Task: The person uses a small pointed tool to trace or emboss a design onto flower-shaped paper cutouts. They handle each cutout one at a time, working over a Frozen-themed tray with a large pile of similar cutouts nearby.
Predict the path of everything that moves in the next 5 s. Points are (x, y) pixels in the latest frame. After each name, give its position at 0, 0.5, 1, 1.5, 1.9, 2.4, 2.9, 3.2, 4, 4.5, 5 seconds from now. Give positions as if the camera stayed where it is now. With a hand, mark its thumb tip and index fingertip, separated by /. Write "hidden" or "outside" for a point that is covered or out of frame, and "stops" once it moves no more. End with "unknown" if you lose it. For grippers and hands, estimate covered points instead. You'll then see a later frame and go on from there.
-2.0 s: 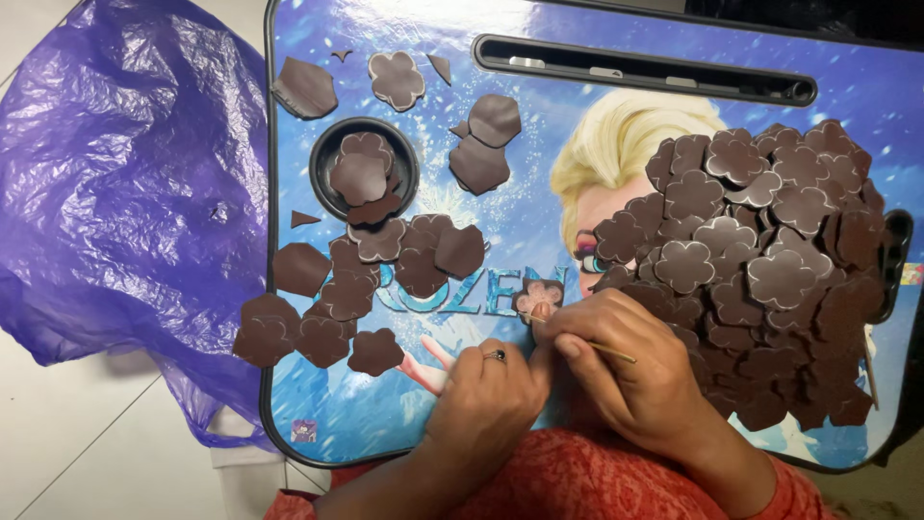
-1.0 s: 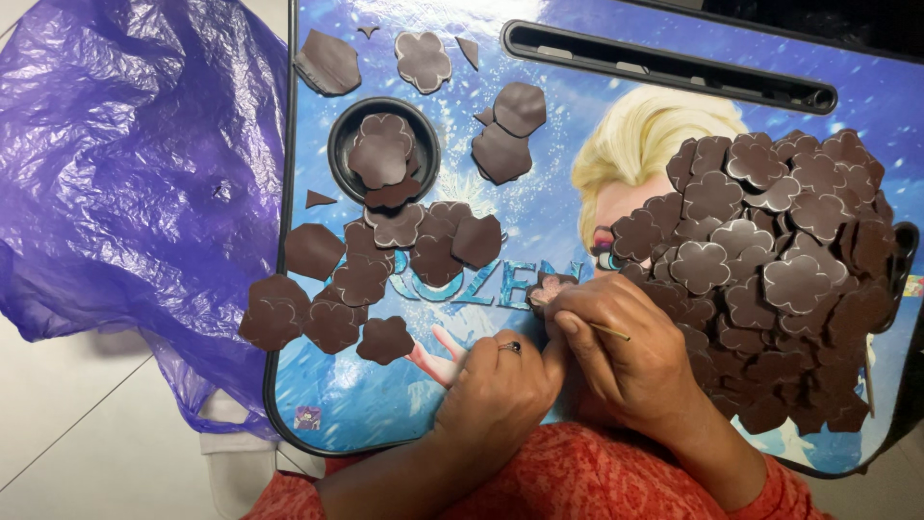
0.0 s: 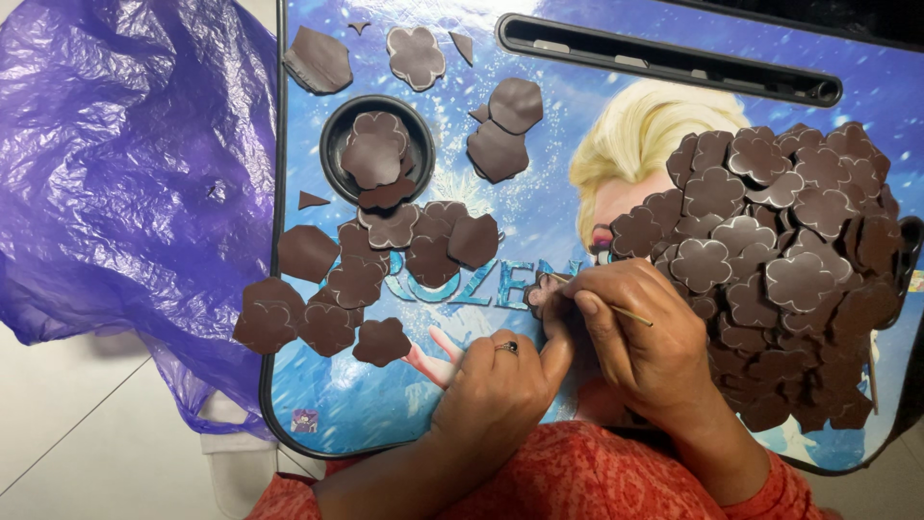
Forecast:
thin pointed tracing tool: (609, 305) (616, 302) (620, 305) (622, 320) (627, 320) (610, 329) (617, 327) (611, 329) (604, 337) stops
left hand: (526, 359)/(536, 318) (522, 357)/(533, 322) (526, 346)/(536, 312) (525, 346)/(541, 306) (519, 347)/(542, 301) (510, 351)/(545, 299) (516, 317)/(539, 300) (529, 307)/(535, 300) (539, 298)/(549, 290) stops
right hand: (579, 291)/(577, 288) (588, 290)/(587, 286) (595, 293)/(593, 292) (593, 305)/(594, 305) (599, 307)/(597, 306) (581, 319)/(585, 318) (587, 318)/(587, 315) (583, 317)/(583, 317) (568, 323)/(567, 317) (560, 328)/(561, 316) (570, 330)/(571, 326)

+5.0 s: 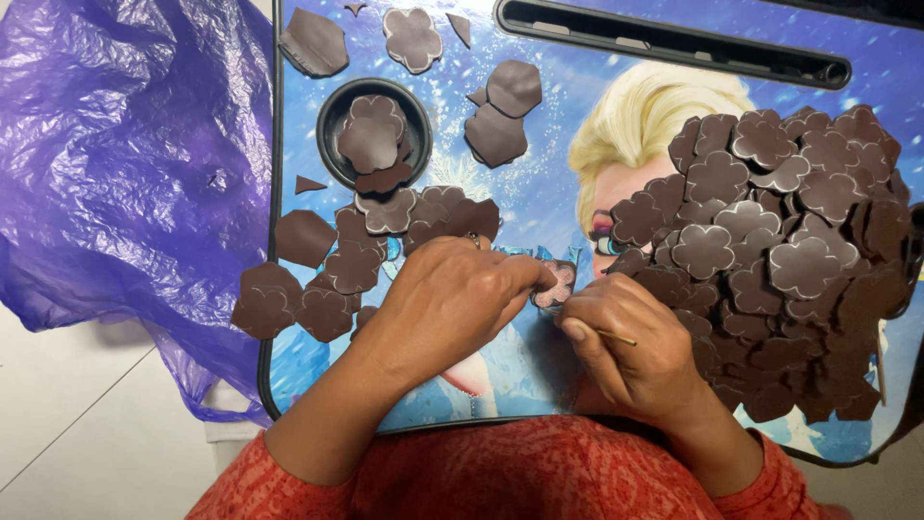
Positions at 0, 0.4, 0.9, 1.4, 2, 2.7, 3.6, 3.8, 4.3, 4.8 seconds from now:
thin pointed tracing tool: (599, 331) (631, 303) (622, 302) hidden hidden (611, 411) (568, 366) (569, 365) (568, 363) (561, 375)
small pink flower template: (553, 285) (552, 287) (548, 289) (555, 286) (548, 261) (588, 362) (560, 312) (558, 310) (554, 311) (549, 321)
brown cutout: (557, 280) (556, 286) (553, 290) (630, 275) (664, 266) hidden hidden hidden hidden hidden
left hand: (532, 287)/(543, 280) (532, 294)/(535, 294) (531, 301)/(523, 302) (561, 302)/(556, 263) (559, 280)/(558, 258) (548, 367)/(577, 355) (536, 239)/(520, 146) (548, 237)/(531, 155) (516, 224)/(514, 161) (490, 249)/(478, 196)
right hand: (568, 320)/(569, 316) (607, 287)/(603, 294) (596, 289)/(595, 285) (669, 294)/(647, 282) (670, 289)/(688, 248) (592, 388)/(619, 352) (570, 333)/(576, 310) (567, 327)/(576, 308) (563, 328)/(570, 307) (557, 333)/(563, 315)

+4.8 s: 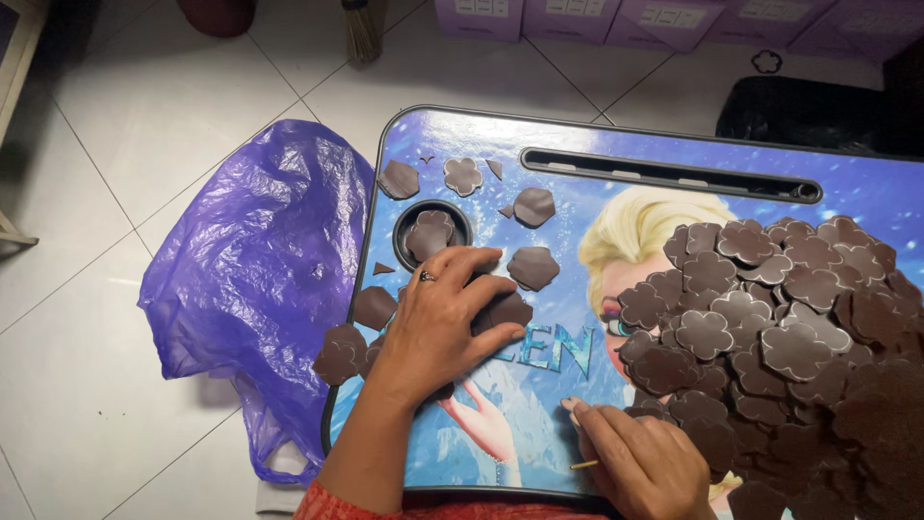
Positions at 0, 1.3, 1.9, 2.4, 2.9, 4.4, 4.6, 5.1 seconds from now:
thin pointed tracing tool: (585, 464) (625, 452) (592, 425) (588, 426) stops
small pink flower template: (572, 407) (600, 411) (571, 414) stops
plain brown cutout: (505, 313) (550, 420) stops
brown outlined flower cutout: (339, 354) (339, 354) (383, 355) (386, 348) hidden hidden hidden hidden
brown outlined flower cutout: (382, 372) (382, 372) (418, 378) (421, 376) (416, 384) stops
brown outlined flower cutout: (409, 337) (409, 337) (409, 337) (409, 337) (435, 342) (409, 327) (410, 327) (396, 327)
left hand: (516, 335)/(505, 289) (466, 414)/(449, 401) (414, 387)/(365, 341) (456, 367)/(423, 333) (453, 357)/(435, 330) (406, 342)/(390, 312) (405, 343)/(389, 315) (395, 338)/(376, 333)
right hand: (582, 421)/(584, 400) (620, 421)/(609, 397) (590, 414)/(577, 383) stops

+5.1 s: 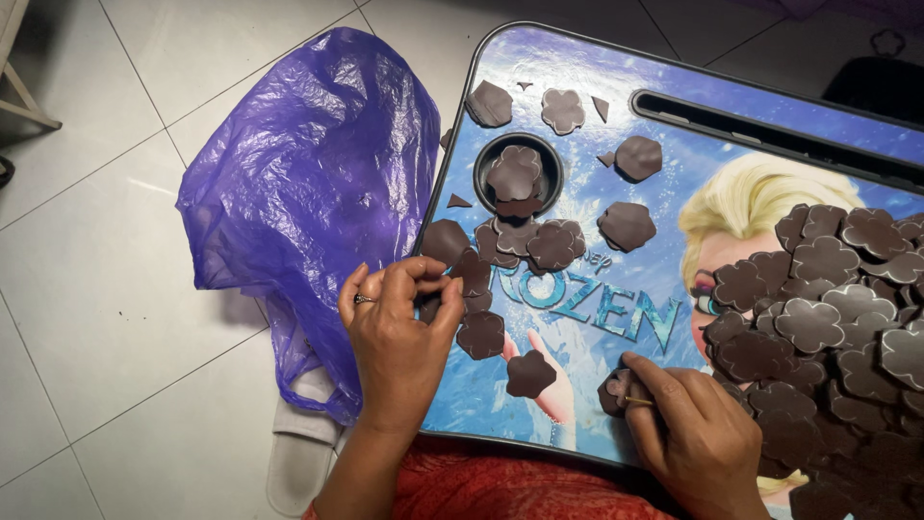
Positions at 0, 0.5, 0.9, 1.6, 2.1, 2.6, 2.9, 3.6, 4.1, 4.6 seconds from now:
thin pointed tracing tool: (638, 400) (639, 400) (638, 400) (637, 403) (613, 407) (620, 442) (640, 456) (741, 506) outside (886, 506)
small pink flower template: (621, 387) (620, 388) (619, 389) (618, 390) (607, 392) (583, 376) (570, 368) (545, 351) (581, 348) (620, 349)
small dark brown flower cutout: (530, 374) (530, 374) (530, 374) (530, 374) (524, 376) hidden hidden hidden (496, 340) (496, 340)
brown outlined flower cutout: (471, 272) (470, 271) (490, 304) (498, 304) (486, 294) (475, 285) (468, 279) stops
left hand: (456, 284)/(438, 275) (457, 288)/(442, 279) (487, 337)/(487, 335) (477, 325)/(469, 317) (536, 365)/(517, 295) (452, 352)/(447, 294) (503, 398)/(510, 376) (525, 350)/(529, 320) (551, 353)/(562, 322) (592, 359)/(605, 322)
right hand: (638, 393)/(635, 356) (637, 393)/(635, 356) (636, 394)/(635, 356) (634, 395)/(632, 357) (608, 408)/(620, 362) (630, 435)/(642, 398) (637, 432)/(655, 397) (729, 477)/(768, 454) (853, 478)/(920, 468) (861, 473)/outside

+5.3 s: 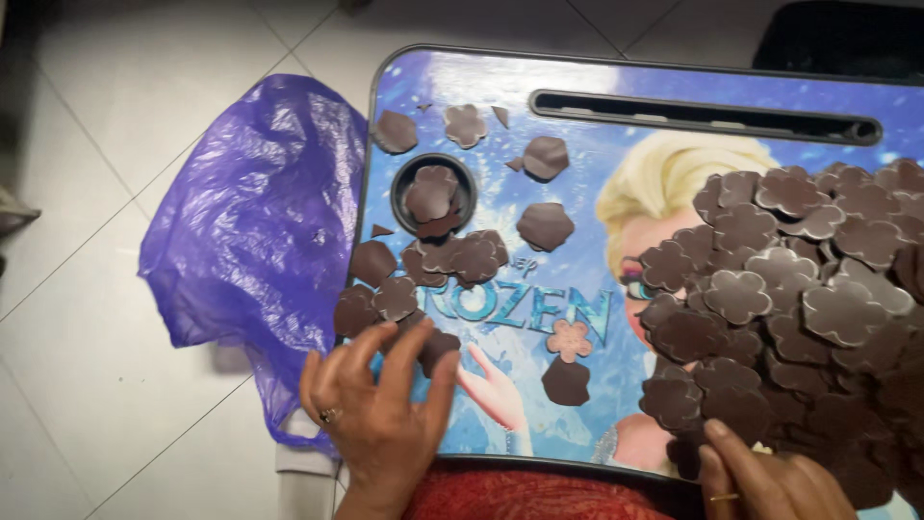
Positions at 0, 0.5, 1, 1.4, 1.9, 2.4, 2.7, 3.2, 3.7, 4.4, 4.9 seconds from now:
thin pointed tracing tool: (723, 497) (698, 465) (697, 457) (694, 472) (600, 353) (668, 372) (620, 390) (612, 405) (635, 412) (619, 411) (684, 428)
small pink flower template: (569, 341) (569, 341) (569, 341) (569, 341) (580, 341) (613, 351) (574, 384) stops
brown outlined flower cutout: (357, 311) (353, 306) (359, 295) (365, 286) stops
brown outlined flower cutout: (396, 298) (397, 296) (401, 286) (404, 278) stops
left hand: (456, 353)/(430, 328) (423, 331)/(403, 307) (438, 281)/(404, 220) (502, 367)/(489, 321) (564, 401)/(555, 357) (572, 417)/(560, 364) (575, 419)/(555, 366) (569, 423)/(552, 371) (574, 422)/(544, 372) (573, 419)/(545, 373) (569, 408)/(559, 359)
right hand: (710, 454)/(723, 430) (686, 430)/(694, 404) (682, 425)/(691, 400) (676, 426)/(686, 401) (594, 361)/(600, 315) (631, 364)/(641, 345) (597, 390)/(600, 368) (586, 392)/(595, 376) (599, 392)/(605, 372) (594, 397)/(599, 375) (678, 401)/(692, 361)

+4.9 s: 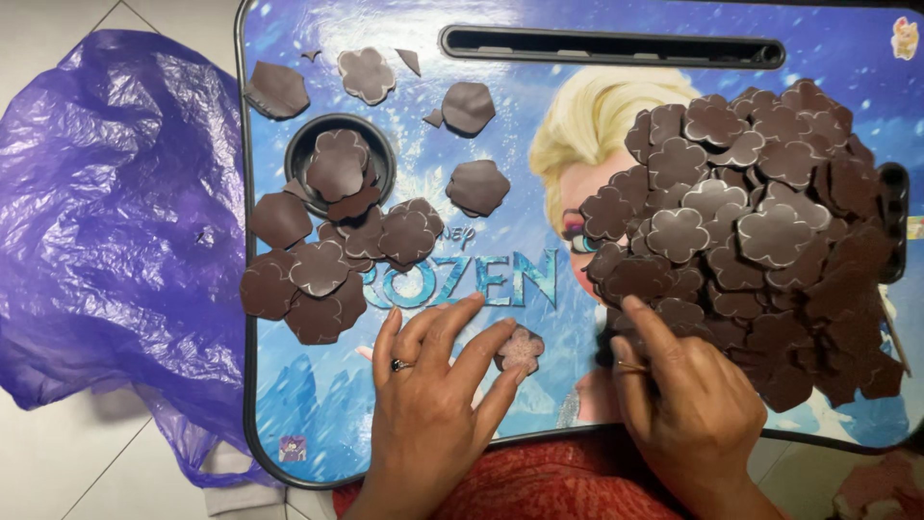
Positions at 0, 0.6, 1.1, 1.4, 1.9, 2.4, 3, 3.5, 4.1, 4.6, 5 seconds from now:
thin pointed tracing tool: (631, 368) (572, 392) (563, 380) (586, 407) (569, 375) (564, 380) (571, 385) stops
small pink flower template: (520, 351) (514, 345) (517, 347) (531, 336) (519, 335) stops
left hand: (522, 373)/(505, 325) (510, 370)/(498, 327) (497, 369)/(484, 329) (486, 362)/(482, 322) (496, 361)/(487, 327) (495, 358)/(483, 338) (490, 359)/(483, 340) (489, 358)/(482, 342) (495, 370)/(480, 340) (496, 371)/(481, 348) (494, 371)/(482, 347)
right hand: (621, 343)/(632, 302) (555, 372)/(560, 328) (533, 364)/(544, 336) (556, 360)/(560, 337) (542, 360)/(550, 325) (536, 363)/(547, 334) (539, 364)/(548, 339) stops

